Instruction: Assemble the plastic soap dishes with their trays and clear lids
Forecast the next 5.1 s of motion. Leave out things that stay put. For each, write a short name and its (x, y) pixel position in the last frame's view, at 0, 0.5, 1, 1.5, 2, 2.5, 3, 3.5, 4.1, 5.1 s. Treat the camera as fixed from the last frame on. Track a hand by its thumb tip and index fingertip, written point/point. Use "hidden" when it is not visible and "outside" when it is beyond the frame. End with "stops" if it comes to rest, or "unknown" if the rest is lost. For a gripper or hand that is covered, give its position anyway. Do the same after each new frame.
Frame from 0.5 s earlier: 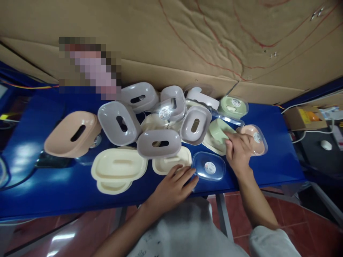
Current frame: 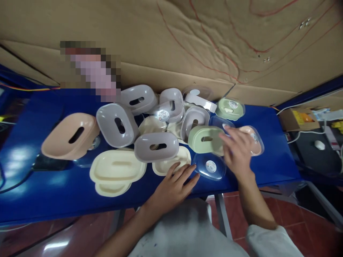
green soap dish: (207, 140) (213, 152) stops
peach soap dish: (250, 141) (242, 148) (242, 143) (215, 128) (196, 119) (190, 118) (184, 113) stops
cream drain tray: hidden hidden hidden hidden hidden (190, 131) (200, 125) stops
green soap dish: (230, 109) (230, 109) (230, 109) (230, 109) (230, 109) (230, 109) (229, 108) (227, 109) (226, 108) (210, 103)
clear lid with sticker: (232, 106) (232, 106) (232, 106) (232, 106) (232, 106) (232, 106) (233, 105) (240, 107) (249, 111) (249, 111)
left hand: (191, 183)/(198, 176) (192, 185)/(200, 178) (191, 184)/(197, 177) (190, 182)/(196, 176) (191, 182)/(197, 176) (191, 182)/(197, 175) (191, 182)/(197, 176) (191, 182)/(196, 176) (191, 181)/(196, 176) (199, 186)/(204, 170)
right hand: (223, 144)/(218, 133) (252, 146)/(253, 137) (243, 150)/(244, 144) (215, 140)/(216, 133) (199, 130)/(199, 125) (188, 129)/(187, 115) (233, 116)/(230, 101) (227, 118)/(225, 115) (220, 116)/(224, 111) (213, 114)/(206, 100)

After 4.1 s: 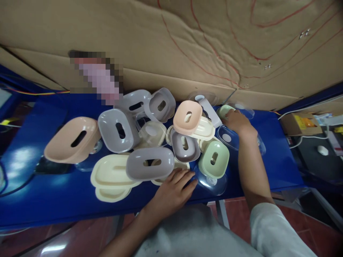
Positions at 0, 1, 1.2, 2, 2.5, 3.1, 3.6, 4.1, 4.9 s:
lavender soap dish: (150, 163) (150, 163) (150, 163) (150, 163) (143, 212) (164, 201) (172, 208) (176, 205) (180, 199)
clear lid with sticker: (211, 180) (211, 180) (211, 180) (211, 180) (211, 180) (211, 180) (208, 176) (177, 205) (181, 198)
green soap dish: (227, 113) (212, 108) (204, 110) (225, 115) stops
cream drain tray: hidden (212, 120) (217, 120) (235, 120) stops
cream drain tray: (113, 193) (113, 193) (113, 193) (114, 189) (119, 197) hidden hidden hidden hidden
left hand: (192, 187)/(197, 182) (200, 192)/(205, 176) (198, 191)/(205, 177) (128, 190)/(125, 185) (137, 220)/(137, 224) (151, 214)/(151, 214) (162, 220)/(168, 209) (172, 211)/(170, 193) (168, 207)/(173, 192)
right hand: (221, 121)/(225, 116) (214, 119)/(208, 105) (214, 113)/(204, 100) (185, 189)/(178, 183) (170, 232)/(161, 224) (179, 222)/(167, 219) (212, 194)/(210, 183) (190, 217)/(178, 212) (192, 207)/(186, 204)

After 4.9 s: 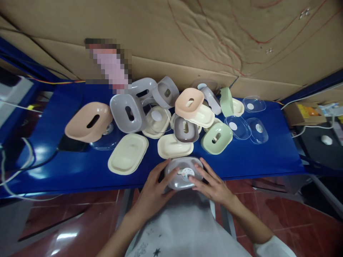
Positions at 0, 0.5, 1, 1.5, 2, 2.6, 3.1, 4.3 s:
lavender soap dish: (184, 173) (183, 173) (279, 161) (281, 146) stops
cream drain tray: (175, 146) (175, 146) (175, 146) (176, 145) (173, 159) hidden hidden hidden
clear lid with sticker: (185, 173) (184, 172) (282, 161) (284, 145) stops
green soap dish: (217, 138) (217, 138) (217, 138) (217, 138) (190, 157) (180, 160) (173, 163) (176, 161)
clear lid with sticker: (156, 118) (156, 118) (156, 118) (156, 118) (156, 118) (156, 118) (156, 118) (177, 160)
left hand: (173, 184)/(178, 169) (174, 183)/(176, 167) (164, 168)/(167, 157) (170, 165)/(177, 159) (172, 173)/(177, 164) (170, 172)/(177, 161) (171, 173)/(174, 161) (169, 172)/(168, 158)
right hand: (195, 185)/(190, 178) (195, 183)/(187, 178) (262, 171)/(290, 168) (237, 149)/(241, 137) (192, 175)/(186, 171) (203, 157)/(192, 147) (167, 144)/(160, 134) (187, 174)/(176, 160)

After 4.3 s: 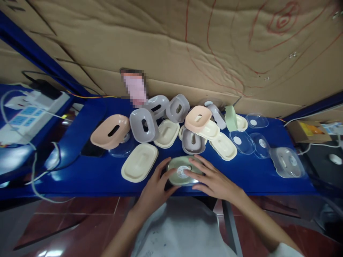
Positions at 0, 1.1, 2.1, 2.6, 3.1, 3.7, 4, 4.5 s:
green soap dish: (184, 171) (184, 171) (263, 169) stops
cream drain tray: (223, 146) (223, 146) (223, 146) (206, 162) (181, 173) (187, 173) hidden hidden
lavender soap dish: (193, 141) (193, 141) (193, 141) (193, 141) (192, 140) (197, 161) (185, 168) (185, 171)
clear lid with sticker: (184, 171) (185, 170) (266, 168) stops
left hand: (176, 183)/(176, 168) (176, 183)/(177, 167) (207, 179)/(219, 170) (193, 178)/(199, 168) (171, 187)/(173, 187) (177, 178)/(182, 167) (174, 179)/(182, 167) (176, 182)/(180, 169)
right hand: (193, 185)/(184, 170) (193, 186)/(185, 176) (257, 178)/(267, 167) (221, 171)/(213, 163) (199, 155)/(197, 151) (208, 174)/(201, 168) (193, 183)/(187, 176) (225, 147)/(231, 137)

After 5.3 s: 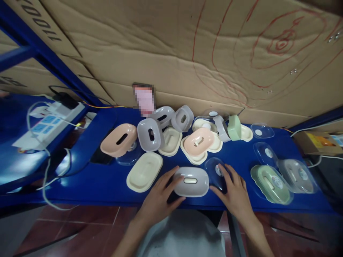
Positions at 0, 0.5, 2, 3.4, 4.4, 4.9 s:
clear lid with sticker: (217, 173) (188, 180) (245, 153) stops
peach soap dish: (199, 141) (199, 141) (189, 177) (178, 183) (156, 173) (156, 174)
lavender soap dish: (190, 181) (187, 183) (244, 155) stops
cream drain tray: (145, 171) (145, 171) (177, 190) hidden hidden hidden
cream drain tray: (194, 155) (194, 155) (194, 155) (195, 157) (199, 171) (199, 171)
left hand: (181, 195)/(184, 177) (179, 194)/(178, 171) (174, 195)/(183, 182) (168, 195)/(171, 184) (153, 191)/(157, 188) (174, 189)/(180, 180)
right hand: (216, 182)/(222, 164) (192, 199)/(182, 188) (191, 197)/(180, 191) (207, 171)/(200, 165) (215, 163)/(209, 155) (182, 139)/(179, 133)

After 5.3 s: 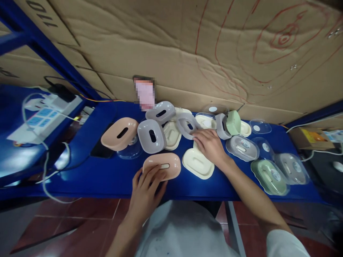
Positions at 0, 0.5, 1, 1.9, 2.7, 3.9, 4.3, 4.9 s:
peach soap dish: (161, 166) (166, 172) (166, 171) (169, 172) (170, 174) (245, 169) stops
cream drain tray: (214, 146) (214, 146) (214, 146) (214, 146) (214, 146) (214, 146) (210, 157) (199, 164)
lavender soap dish: (188, 126) (186, 127) (186, 127) (186, 127) (186, 127) (186, 127) (186, 127) (197, 135)
peach soap dish: (120, 133) (120, 133) (105, 132) (119, 128) stops
clear lid with sticker: hidden hidden hidden (195, 151) (170, 172) (247, 168) stops
cream drain tray: (198, 163) (198, 163) (198, 163) (198, 163) (198, 163) (200, 166) (181, 174) (159, 169)
left hand: (162, 180)/(166, 173) (164, 184)/(169, 179) (139, 159)/(125, 144) (165, 185)/(164, 168) (162, 189)/(160, 171) (197, 179)/(200, 171) (177, 187)/(179, 178) (188, 183)/(193, 175)
right hand: (195, 138)/(190, 137) (167, 131)/(164, 132) (161, 132)/(161, 134) (203, 160)/(203, 144) (179, 186)/(168, 179) (239, 182)/(240, 170) (208, 170)/(197, 163) (199, 149)/(196, 148)

